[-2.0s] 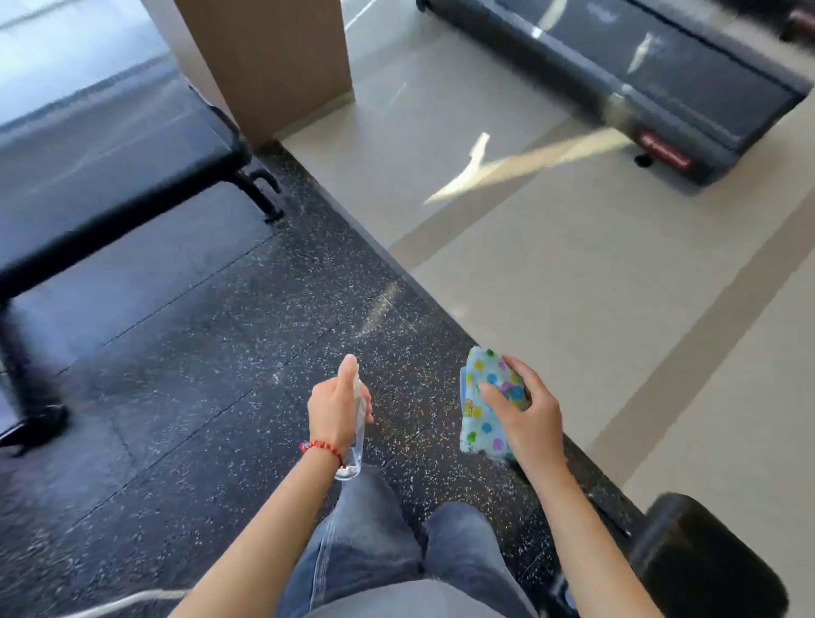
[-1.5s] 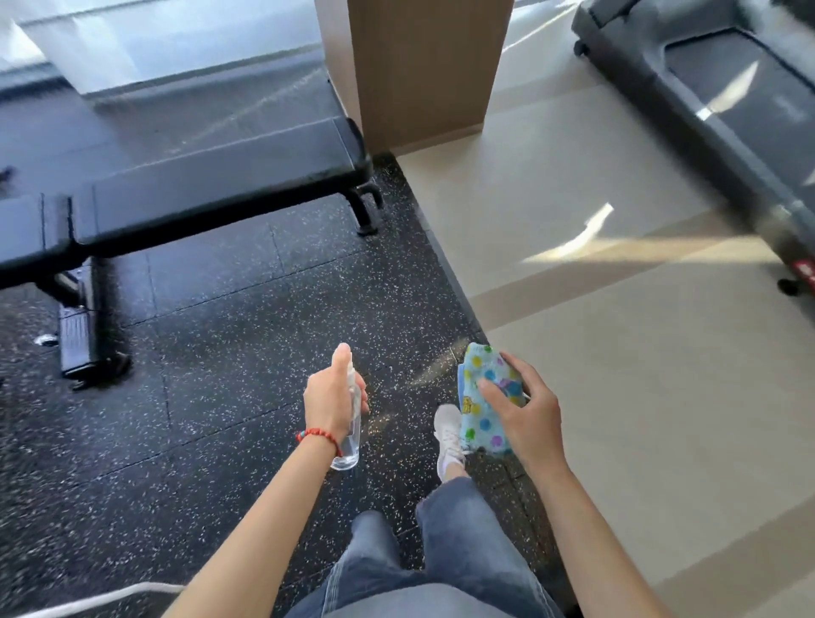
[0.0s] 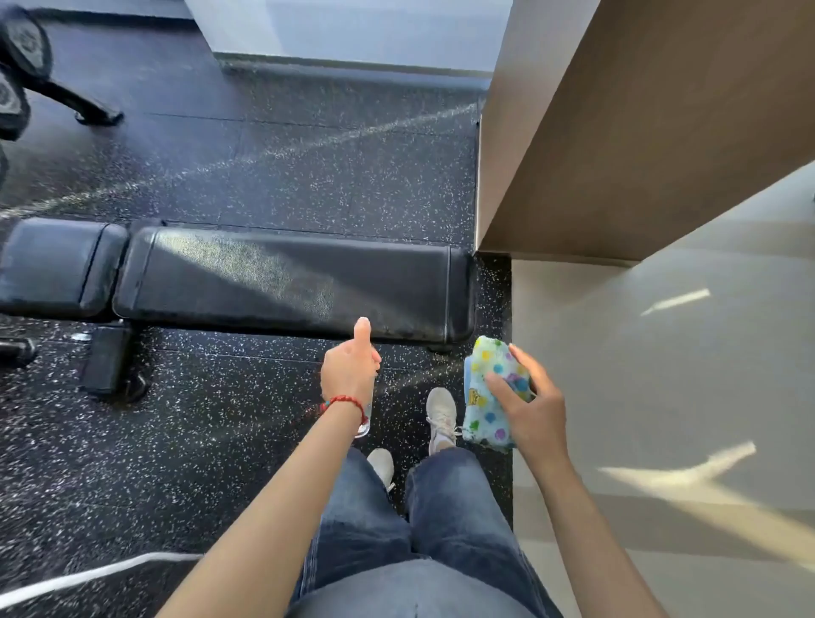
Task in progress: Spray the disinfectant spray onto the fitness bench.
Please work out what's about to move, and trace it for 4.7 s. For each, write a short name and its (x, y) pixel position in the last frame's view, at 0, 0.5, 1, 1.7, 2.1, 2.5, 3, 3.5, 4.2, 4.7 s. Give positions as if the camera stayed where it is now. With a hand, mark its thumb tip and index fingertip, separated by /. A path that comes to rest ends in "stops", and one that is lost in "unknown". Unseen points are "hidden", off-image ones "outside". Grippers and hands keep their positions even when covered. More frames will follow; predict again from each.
small clear spray bottle: (364, 398) (414, 335) (387, 325) (226, 315) (173, 313) (137, 313) (33, 312) outside outside outside
folded polka-dot cloth: (493, 394) (529, 307) (493, 289) (337, 265) (279, 247) (241, 227) (149, 233) (27, 233) outside outside
left hand: (358, 318)/(378, 365) (407, 266)/(428, 308) (378, 266)/(401, 304) (223, 262)/(251, 291) (159, 262)/(193, 287) (121, 261)/(156, 289) (45, 264)/(73, 294) outside outside outside
right hand: (485, 375)/(503, 346) (519, 293)/(532, 266) (484, 279)/(495, 252) (332, 253)/(346, 230) (271, 236)/(285, 213) (228, 218)/(240, 196) (138, 223)/(157, 201) (20, 225)/(36, 200) outside outside

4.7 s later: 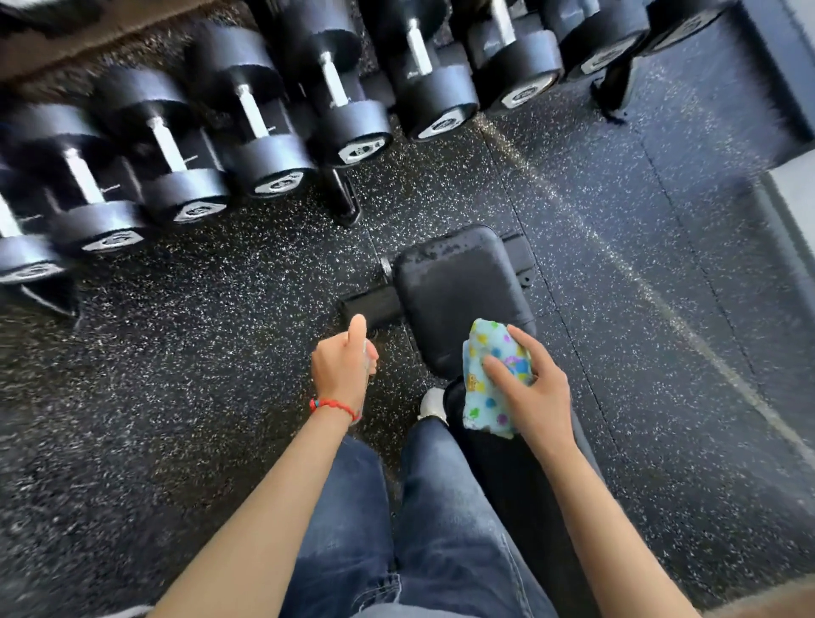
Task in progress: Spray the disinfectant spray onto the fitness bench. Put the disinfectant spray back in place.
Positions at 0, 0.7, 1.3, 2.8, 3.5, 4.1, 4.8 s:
small clear spray bottle: (365, 370) (38, 466) outside outside outside outside outside
folded polka-dot cloth: (494, 378) (109, 415) outside outside outside outside outside
left hand: (356, 316)/(378, 358) outside outside outside outside outside outside
right hand: (483, 362)/(502, 330) (89, 406)/(87, 363) outside outside outside outside outside

